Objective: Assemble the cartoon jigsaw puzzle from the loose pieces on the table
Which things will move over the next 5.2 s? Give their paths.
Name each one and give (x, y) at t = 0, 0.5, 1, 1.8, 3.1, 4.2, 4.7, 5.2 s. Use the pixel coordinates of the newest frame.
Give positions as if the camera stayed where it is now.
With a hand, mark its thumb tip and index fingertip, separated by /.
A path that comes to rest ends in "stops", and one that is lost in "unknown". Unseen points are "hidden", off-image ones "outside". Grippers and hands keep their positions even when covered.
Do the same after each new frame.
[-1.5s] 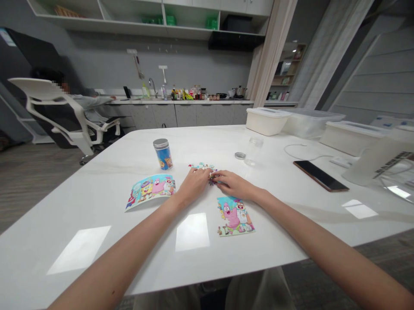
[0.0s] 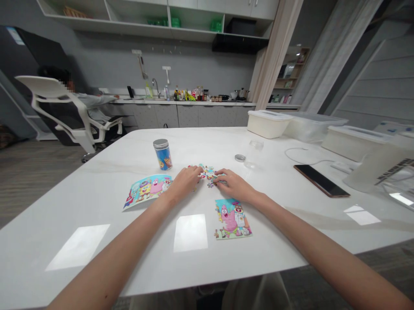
left hand: (198, 177)/(201, 176) (196, 182)/(198, 185) (202, 182)/(200, 183) (200, 192)/(198, 183) (199, 187)/(200, 186) (199, 184)/(203, 183) (189, 177)/(193, 177) (197, 187)/(197, 186)
right hand: (217, 184)/(212, 185) (216, 184)/(210, 182) (216, 184)/(209, 183) (225, 183)/(213, 184) (227, 180)/(219, 185) (222, 187)/(217, 186) (222, 182)/(218, 183) (224, 183)/(218, 183)

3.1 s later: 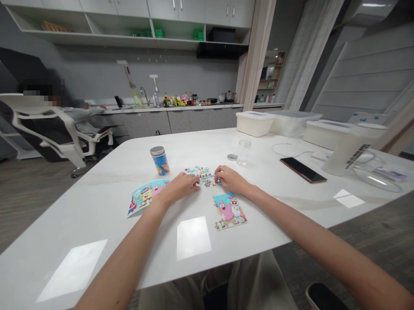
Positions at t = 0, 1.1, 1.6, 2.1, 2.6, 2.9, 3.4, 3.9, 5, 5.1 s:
yellow puzzle piece: hidden hidden hidden hidden (201, 187) (197, 188) (209, 203) (214, 206) (218, 209) (218, 209)
left hand: (197, 187)/(198, 187) (197, 184)/(200, 184) (187, 180)/(191, 179) (195, 188)/(195, 186) (199, 191)/(201, 189) (196, 192)/(197, 189) (209, 205)/(208, 205) (211, 208)/(212, 208) (215, 210)/(218, 210) (216, 211)/(219, 211)
right hand: (222, 178)/(215, 183) (218, 185)/(214, 184) (217, 181)/(214, 181) (220, 181)/(215, 182) (221, 179)/(216, 181) (218, 182)/(214, 185) (220, 195)/(216, 200) (221, 210)/(224, 208) stops

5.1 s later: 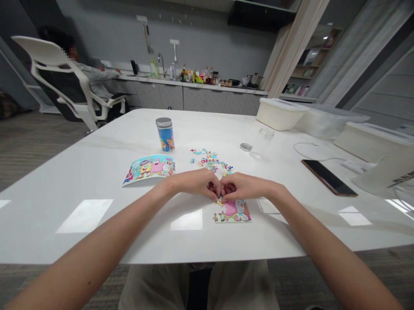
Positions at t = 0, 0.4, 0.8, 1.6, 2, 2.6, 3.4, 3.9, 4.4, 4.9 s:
cartoon reference picture card: (149, 168) (149, 168) (149, 168) (165, 170) (171, 172) (156, 172) (161, 177) stops
left hand: (217, 201)/(219, 201) (218, 203)/(219, 203) (219, 202)/(220, 202) (167, 182)/(168, 182) (186, 155)/(183, 158) (183, 162)/(185, 159) (193, 169)/(199, 166) (196, 172)/(195, 170) (198, 174)/(199, 177) (195, 174)/(197, 167)
right hand: (222, 201)/(226, 199) (222, 201)/(225, 199) (222, 202)/(224, 199) (227, 167)/(224, 161) (221, 170)/(216, 164) (204, 169)/(207, 148) (212, 155)/(205, 153) (226, 175)/(221, 165) (215, 168)/(213, 165) (217, 164)/(209, 168)

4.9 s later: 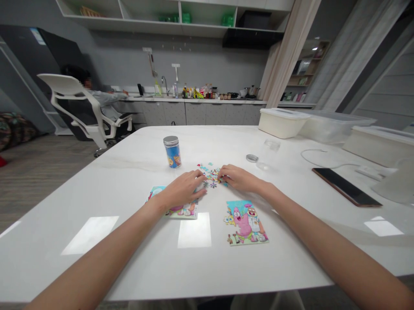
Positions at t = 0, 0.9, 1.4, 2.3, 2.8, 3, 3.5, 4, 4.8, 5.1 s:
left hand: (205, 191)/(206, 183) (195, 183)/(198, 180) (196, 185)/(197, 183) (196, 179)/(199, 177) (177, 163)/(182, 165) (173, 161)/(174, 161) (174, 164)/(175, 165) (181, 169)/(183, 174) (175, 169)/(179, 177) (178, 172)/(180, 180)
right hand: (226, 178)/(218, 182) (215, 186)/(211, 187) (217, 184)/(212, 185) (215, 183)/(212, 184) (220, 175)/(217, 173) (220, 176)/(217, 173) (220, 175)/(216, 174) (222, 173)/(217, 175) (226, 166)/(219, 171) (221, 170)/(217, 169)

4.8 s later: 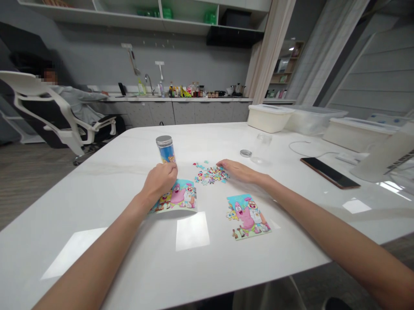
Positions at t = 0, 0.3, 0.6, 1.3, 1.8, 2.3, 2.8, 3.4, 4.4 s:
left hand: (171, 170)/(176, 178) (175, 172)/(177, 181) (174, 172)/(177, 181) (177, 174)/(179, 182) (181, 176)/(183, 186) (183, 177)/(183, 183) (175, 174)/(175, 180) (177, 177)/(175, 183) (179, 177)/(177, 185)
right hand: (223, 162)/(216, 168) (217, 167)/(213, 167) (207, 163)/(206, 162) (232, 163)/(226, 165) (228, 168)/(220, 169) (222, 172)/(218, 174) (226, 169)/(222, 171) (223, 177)/(214, 181) (224, 171)/(217, 172)

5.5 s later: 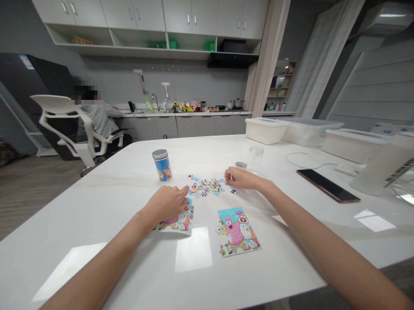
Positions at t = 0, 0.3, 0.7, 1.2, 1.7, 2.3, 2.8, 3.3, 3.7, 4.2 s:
left hand: (182, 197)/(181, 198) (183, 197)/(182, 197) (184, 199)/(183, 198) (180, 197)/(180, 197) (172, 195)/(172, 194) (184, 203)/(195, 193) (184, 204)/(192, 195) (180, 200)/(182, 195) (178, 202)/(183, 197) (185, 204)/(196, 198)
right hand: (230, 182)/(227, 182) (226, 180)/(219, 180) (221, 190)/(219, 190) (224, 193)/(224, 191) (228, 195)/(226, 196) (220, 195)/(216, 193) (221, 193)/(216, 193) (223, 193)/(224, 194) (224, 193)/(224, 194) (228, 182)/(221, 182)

